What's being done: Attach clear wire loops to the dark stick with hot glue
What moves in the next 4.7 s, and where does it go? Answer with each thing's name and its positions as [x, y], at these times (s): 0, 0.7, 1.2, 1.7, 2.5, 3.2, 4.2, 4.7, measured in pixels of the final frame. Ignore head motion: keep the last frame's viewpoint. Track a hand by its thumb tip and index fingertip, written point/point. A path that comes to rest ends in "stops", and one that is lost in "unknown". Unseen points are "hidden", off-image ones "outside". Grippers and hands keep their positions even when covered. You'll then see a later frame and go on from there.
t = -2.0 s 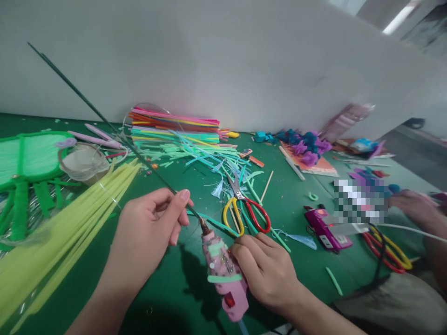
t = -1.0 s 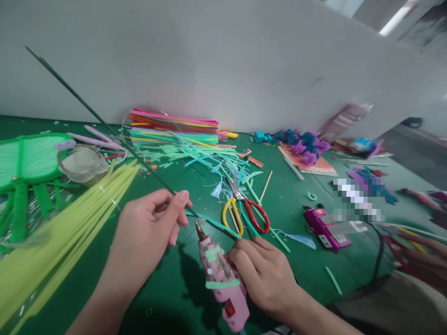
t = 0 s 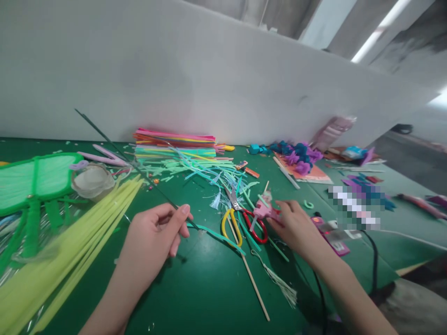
dark green stick with clear wire loops: [141, 172] [205, 192] [214, 194] [211, 201] [212, 214] [211, 217] [209, 222] [217, 219]
left hand: [190, 205]/[185, 230] [206, 247]/[192, 271] [188, 246]/[190, 257] [191, 217]/[196, 211] [197, 227]/[202, 226] [199, 229]/[202, 229] stops
right hand: [272, 213]/[274, 204] [240, 200]/[237, 188] [212, 226]/[209, 218] [213, 227]/[209, 210] [208, 223]/[206, 216] [211, 223]/[212, 215] [212, 219]/[211, 219] [210, 219]/[212, 220]

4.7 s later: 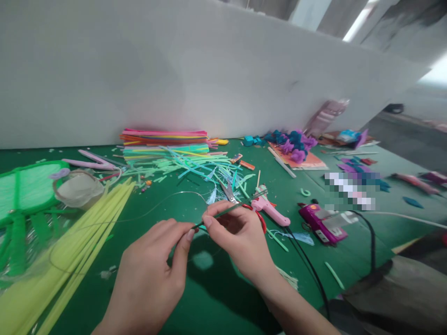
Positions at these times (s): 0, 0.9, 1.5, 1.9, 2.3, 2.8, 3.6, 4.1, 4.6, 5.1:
left hand: [192, 233]/[199, 232] [195, 236]/[201, 235] [196, 235]/[202, 234] [195, 237]/[203, 236] [195, 236]/[203, 236] [200, 236]/[207, 246] [199, 234]/[206, 240] [200, 235]/[205, 244] [197, 235]/[202, 244] [199, 234]/[203, 229]
right hand: [202, 220]/[204, 221] [209, 234]/[203, 223] [206, 224]/[209, 223] [204, 230]/[207, 223] [206, 230]/[212, 215] [210, 234]/[213, 222] [224, 226]/[214, 215] [221, 227]/[210, 222] [223, 219]/[215, 211] [209, 218]/[209, 222]

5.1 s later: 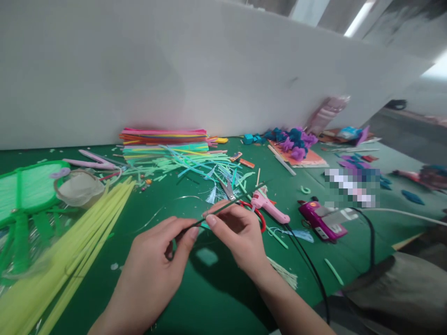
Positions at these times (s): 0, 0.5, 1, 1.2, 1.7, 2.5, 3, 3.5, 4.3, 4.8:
dark green stick with clear wire loops: [213, 213] [212, 219] [215, 217] [215, 216] [215, 217] [213, 216] [218, 213] [233, 241] [180, 267] [178, 272]
left hand: [198, 231]/[202, 226] [197, 220]/[197, 216] [195, 230]/[203, 220] [194, 230]/[202, 220] [193, 227]/[202, 219] [191, 228]/[200, 221] [190, 225]/[197, 217] [188, 234]/[207, 236] [178, 233]/[198, 224] [166, 227]/[182, 216]
right hand: [208, 216]/[207, 219] [201, 224]/[200, 230] [204, 221]/[206, 226] [203, 222]/[204, 225] [203, 222]/[203, 226] [203, 219]/[202, 226] [209, 218]/[203, 220] [207, 240]/[209, 236] [215, 228]/[198, 255] [208, 284]/[180, 329]

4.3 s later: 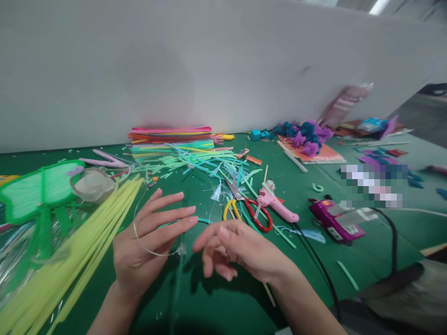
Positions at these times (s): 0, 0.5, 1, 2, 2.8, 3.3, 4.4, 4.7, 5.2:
dark green stick with clear wire loops: [180, 261] [178, 265] [198, 188] [199, 167] [195, 179] [193, 173] [198, 170] stops
light pink hot glue gun: [276, 204] [276, 204] [276, 204] [276, 204] [275, 198] [246, 251] [230, 252] stops
left hand: [180, 228]/[198, 219] [169, 222]/[182, 211] [192, 212]/[189, 198] [197, 222]/[196, 218] [187, 218]/[186, 217] [184, 222]/[182, 222] [187, 223]/[184, 228] stops
right hand: [215, 224]/[199, 250] [203, 277]/[178, 318] [195, 235]/[190, 232] [189, 228]/[192, 231] [284, 208]/[283, 198] [223, 255]/[228, 251] [215, 248]/[219, 245] stops

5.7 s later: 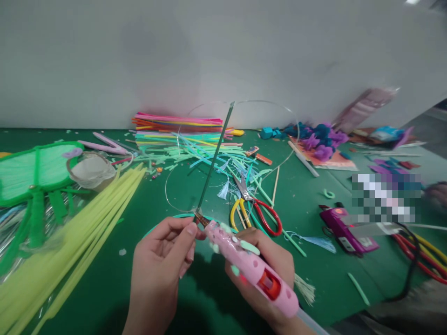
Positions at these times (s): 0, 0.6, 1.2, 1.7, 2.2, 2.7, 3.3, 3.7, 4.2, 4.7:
right hand: [228, 254]/[233, 252] [231, 252]/[234, 252] [232, 251]/[236, 252] [235, 248]/[236, 251] [232, 250]/[235, 249] [230, 256]/[233, 256] [228, 253]/[236, 254] [230, 250]/[235, 253] [229, 250]/[236, 249] [234, 251]/[236, 253]

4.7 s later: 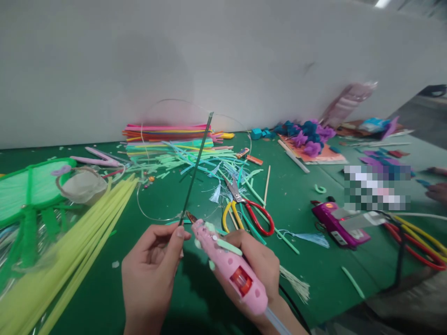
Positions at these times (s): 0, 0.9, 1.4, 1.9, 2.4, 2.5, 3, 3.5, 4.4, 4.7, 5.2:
dark green stick with clear wire loops: [196, 170] [196, 171] [192, 171] [190, 168] [195, 169] [195, 169] [194, 169] [178, 168] [168, 169] [182, 170] [181, 168]
light pink hot glue gun: [228, 264] [227, 265] [230, 270] [230, 269] [226, 267] [226, 267] [227, 267] [245, 287] [267, 205] [281, 215] [281, 215]
left hand: [186, 229]/[178, 230] [187, 228]/[179, 228] [185, 225]/[177, 227] [185, 225]/[177, 226] [185, 228]/[179, 228] [183, 227]/[178, 229] [186, 228]/[179, 228] [177, 224]/[171, 226] [170, 226]/[167, 230] [176, 229]/[175, 237] [177, 233]/[176, 240]
right hand: [221, 255]/[222, 256] [219, 257]/[222, 256] [223, 255]/[223, 257] [222, 255]/[221, 256] [218, 255]/[219, 255] [219, 255]/[219, 255] [219, 255]/[219, 253] [239, 260]/[234, 267] [268, 210]/[266, 203] [217, 233]/[211, 214] [188, 228]/[176, 218]

